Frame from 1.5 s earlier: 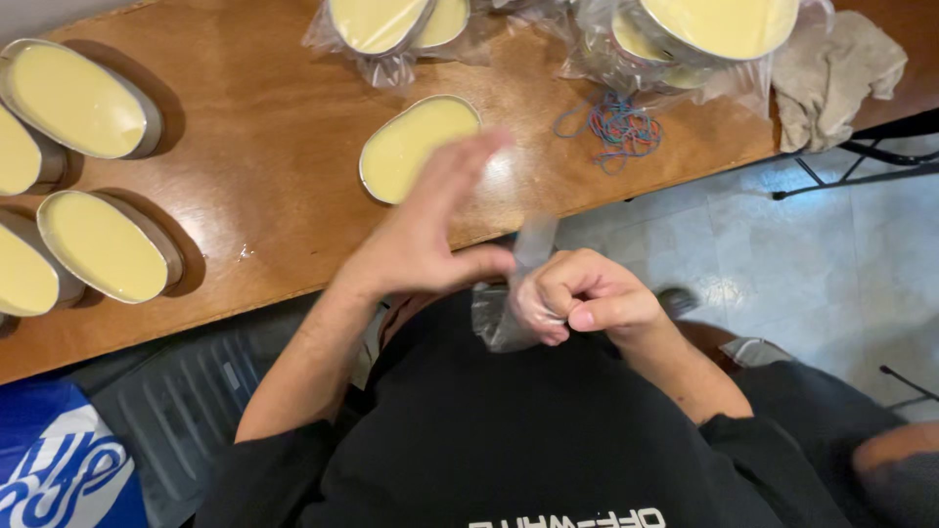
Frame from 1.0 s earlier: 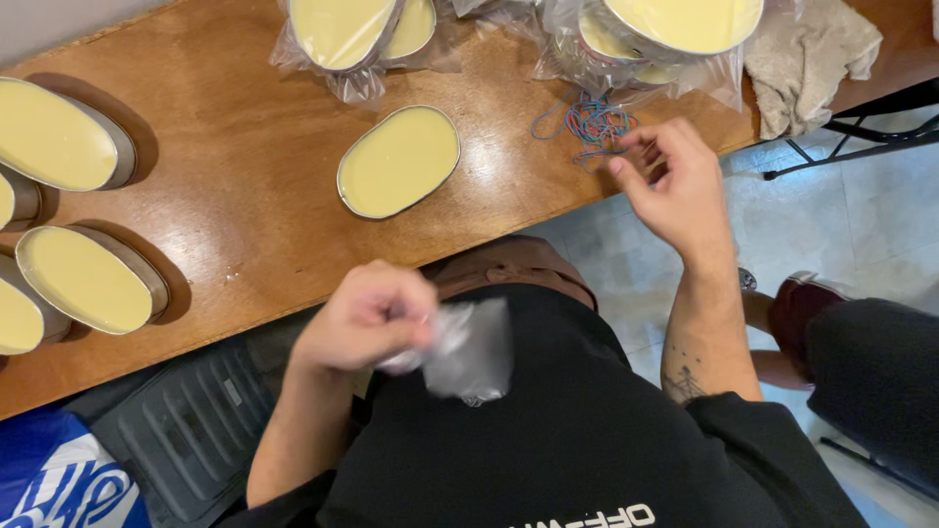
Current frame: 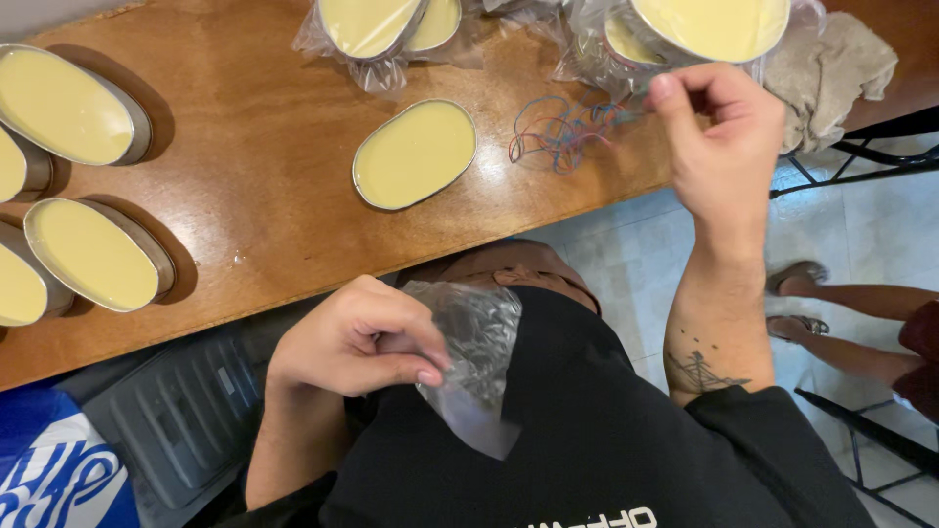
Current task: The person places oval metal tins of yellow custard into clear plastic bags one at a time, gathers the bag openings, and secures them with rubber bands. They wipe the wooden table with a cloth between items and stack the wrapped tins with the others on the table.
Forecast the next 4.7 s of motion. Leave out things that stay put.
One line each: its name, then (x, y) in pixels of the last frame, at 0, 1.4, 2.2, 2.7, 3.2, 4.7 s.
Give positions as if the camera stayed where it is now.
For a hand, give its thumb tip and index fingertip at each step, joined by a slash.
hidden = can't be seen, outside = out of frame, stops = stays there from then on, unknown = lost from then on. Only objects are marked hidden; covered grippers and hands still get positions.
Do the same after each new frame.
clear plastic bag: (469, 359) (576, 190) (575, 156) (473, 133) (422, 125) (413, 142)
tangle of blue and red rubber bands: (565, 132) (594, 115) hidden hidden hidden hidden
blue and red rubber band loop: hidden (762, 20) hidden hidden hidden (422, 152)
left hand: (434, 381)/(434, 361) (586, 131)/(566, 51) (515, 101)/(533, 86) (371, 180)/(384, 176) (359, 214)/(322, 176) (362, 194)/(357, 158)
right hand: (661, 87)/(661, 89) outside (604, 221)/(604, 68) (594, 96)/(611, 80) (517, 135)/(491, 76) (499, 117)/(473, 98)

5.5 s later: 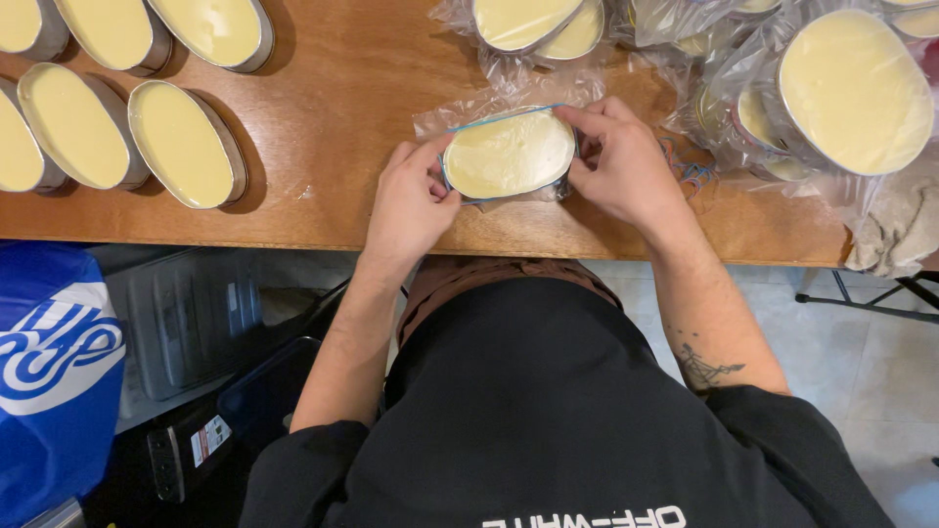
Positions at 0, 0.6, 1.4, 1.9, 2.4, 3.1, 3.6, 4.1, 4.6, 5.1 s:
oval metal tin of yellow custard: (508, 154) (511, 155) (545, 162) (557, 68) outside outside stops
clear plastic bag: (506, 144) (510, 146) (534, 159) (550, 73) outside outside stops
crumpled beige cloth: (895, 223) (895, 223) (895, 223) (922, 205) (836, 271) (434, 168) (298, 112) (361, 16) (360, 131) (513, 223)
blue and red rubber band loop: (502, 119) hidden hidden (544, 112) hidden hidden (517, 23) stops
left hand: (457, 191)/(453, 133) (459, 203)/(454, 140) (514, 209)/(521, 119) (515, 142)/(540, 11) (524, 54)/outside (329, 91)/outside (198, 201)/(109, 158) (256, 158)/(119, 112) (255, 147)/(133, 109) (230, 175)/(136, 122)
right hand: (569, 160)/(558, 111) (567, 152)/(554, 112) (819, 228)/(847, 206) (878, 214)/(914, 192) (885, 267)/(867, 257) (427, 224)/(402, 181) (289, 164)/(262, 130) (346, 65)/(322, 21) (351, 187)/(329, 149) (506, 257)/(501, 227)

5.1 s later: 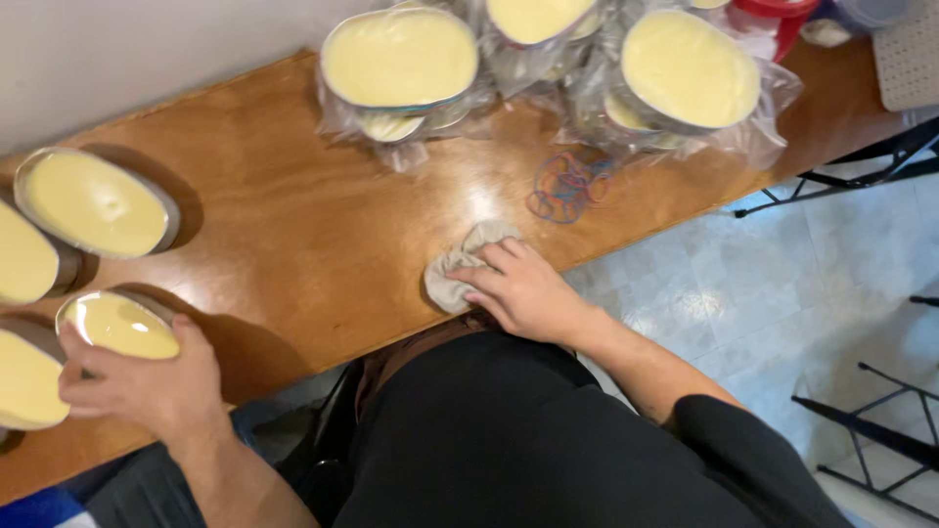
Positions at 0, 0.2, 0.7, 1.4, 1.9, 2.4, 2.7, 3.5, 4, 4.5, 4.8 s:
oval metal tin of yellow custard: (120, 331) (126, 329) (154, 314) (262, 269) (405, 236) (451, 225) (455, 223) (440, 223) stops
clear plastic bag: hidden hidden hidden hidden hidden hidden (763, 58) (816, 190) (585, 288) (675, 395) (662, 391)
clear plastic bag: hidden hidden hidden hidden hidden hidden hidden hidden (569, 245) (569, 232) (676, 286)
crumpled beige cloth: (469, 267) (567, 272) (804, 125) stops
left hand: (181, 339)/(65, 332) (186, 341)/(74, 331) (224, 324)/(74, 311) (318, 290)/(196, 235) (441, 276)/(381, 172) (467, 266)/(454, 158) (469, 266)/(463, 156) (609, 356)/(645, 271) (555, 291)/(561, 259) (565, 260)/(564, 254) (635, 343)/(634, 234)
right hand: (477, 301)/(460, 276) (598, 276)/(576, 263) (729, 171)/(743, 162) (823, 99)/(825, 91) (770, 71)/(795, 55) (800, 49)/(803, 50) (786, 61)/(796, 53) (898, 192)/(924, 185) (666, 298)/(670, 295) (676, 324)/(675, 273) (680, 286)/(647, 275)

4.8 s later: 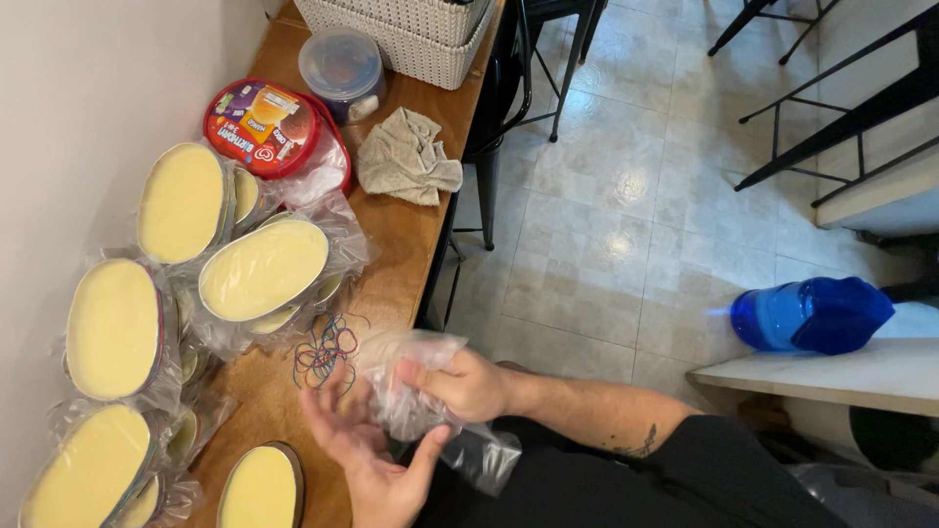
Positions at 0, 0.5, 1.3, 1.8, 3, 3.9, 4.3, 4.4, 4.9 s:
clear plastic bag: (472, 447) (403, 427) (353, 452) (327, 473) outside outside outside stops
clear plastic bag: (403, 374) (396, 207) (311, 165) (297, 165) hidden hidden hidden hidden hidden
tangle of blue and red rubber bands: (326, 356) (326, 356) (326, 356) (326, 356) (326, 356) (326, 356) (326, 356) (326, 356) (293, 377)
left hand: (434, 429)/(330, 389) (385, 429)/(376, 410) (348, 474)/(331, 462) (326, 486)/(315, 477) outside outside outside outside (325, 467)/(239, 452)
right hand: (400, 376)/(380, 390) (398, 198)/(407, 180) (315, 155)/(323, 147) (323, 152)/(317, 135) (250, 429)/(223, 445) (305, 416)/(242, 401) (341, 320)/(334, 312) (340, 320)/(335, 313) (312, 317)/(309, 312)

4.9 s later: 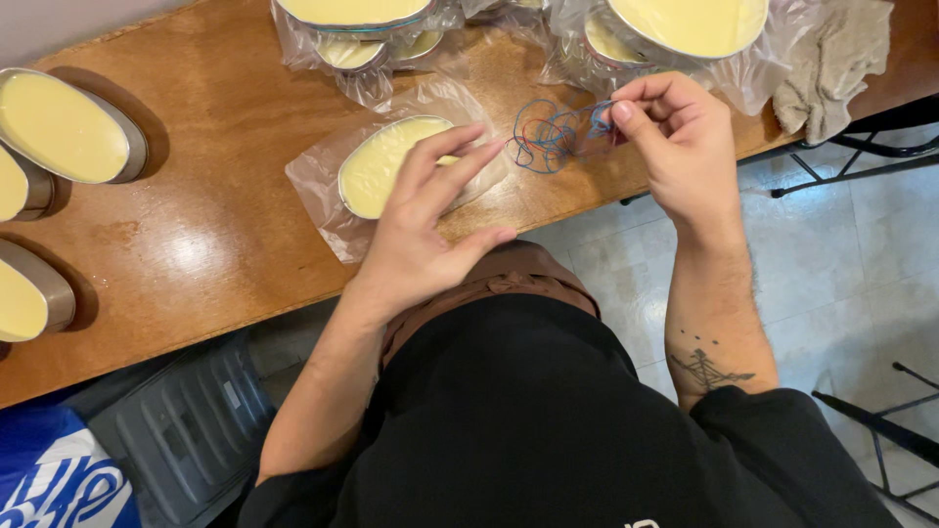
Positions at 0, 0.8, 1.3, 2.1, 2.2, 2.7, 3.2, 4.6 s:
tangle of blue and red rubber bands: (555, 133) (575, 127) (558, 134) (543, 136) (544, 136) (549, 139) hidden hidden
blue and red rubber band loop: hidden hidden (553, 114) (538, 54) (511, 37) (522, 130) (400, 155) hidden
left hand: (514, 233)/(500, 142) (576, 152)/(579, 86) (547, 126)/(546, 116) (520, 50)/(523, 45) (491, 37)/(494, 32) (536, 135)/(537, 127) (343, 189)/(350, 168) (360, 213)/(343, 162)
right hand: (618, 106)/(618, 99) (621, 107)/(620, 95) (604, 111)/(604, 93) (585, 120)/(574, 108) (597, 109)/(582, 99) (533, 162)/(551, 74) (487, 130)/(454, 120) (470, 143)/(422, 105)

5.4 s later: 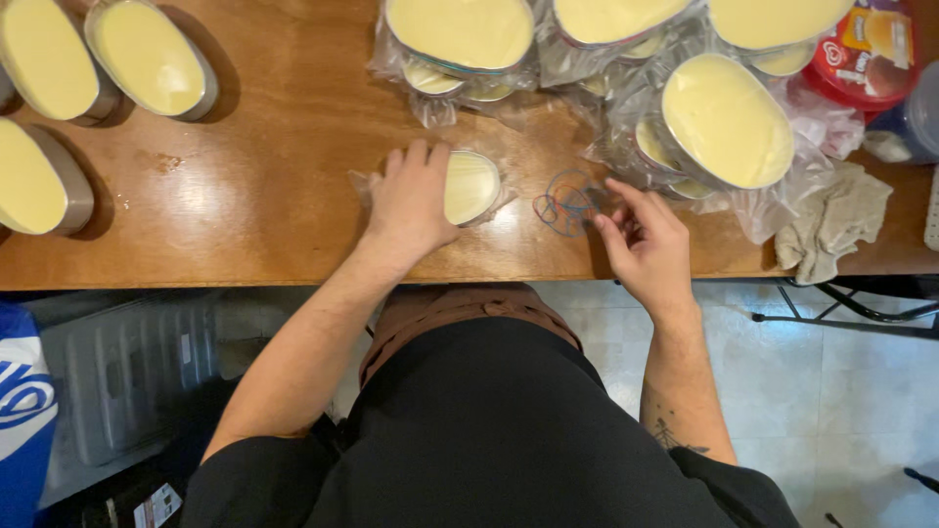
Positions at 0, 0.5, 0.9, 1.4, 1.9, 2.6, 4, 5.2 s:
oval metal tin of yellow custard: (452, 188) (461, 134) (501, 6) outside outside stops
oval metal tin of yellow custard: (148, 57) (148, 57) (148, 57) (148, 57) (158, 55) (170, 52) (278, 108) (278, 108)
clear plastic bag: (458, 186) (476, 134) (513, 13) outside outside stops
crumpled beige cloth: (829, 220) (829, 220) (829, 220) (829, 220) (829, 220) (838, 208) (339, 193) (212, 146)
blue and red rubber band loop: hidden (482, 163) (507, 40) hidden hidden hidden hidden hidden
left hand: (450, 228)/(445, 149) (450, 199)/(427, 97) (487, 78)/outside (493, 38)/outside unknown
right hand: (601, 219)/(609, 181) (653, 225)/(671, 202) (656, 231)/(672, 208) (665, 226)/(678, 203) (667, 212)/(680, 193) (781, 217)/(829, 201) (329, 197)/(315, 182) (315, 221)/(308, 178)

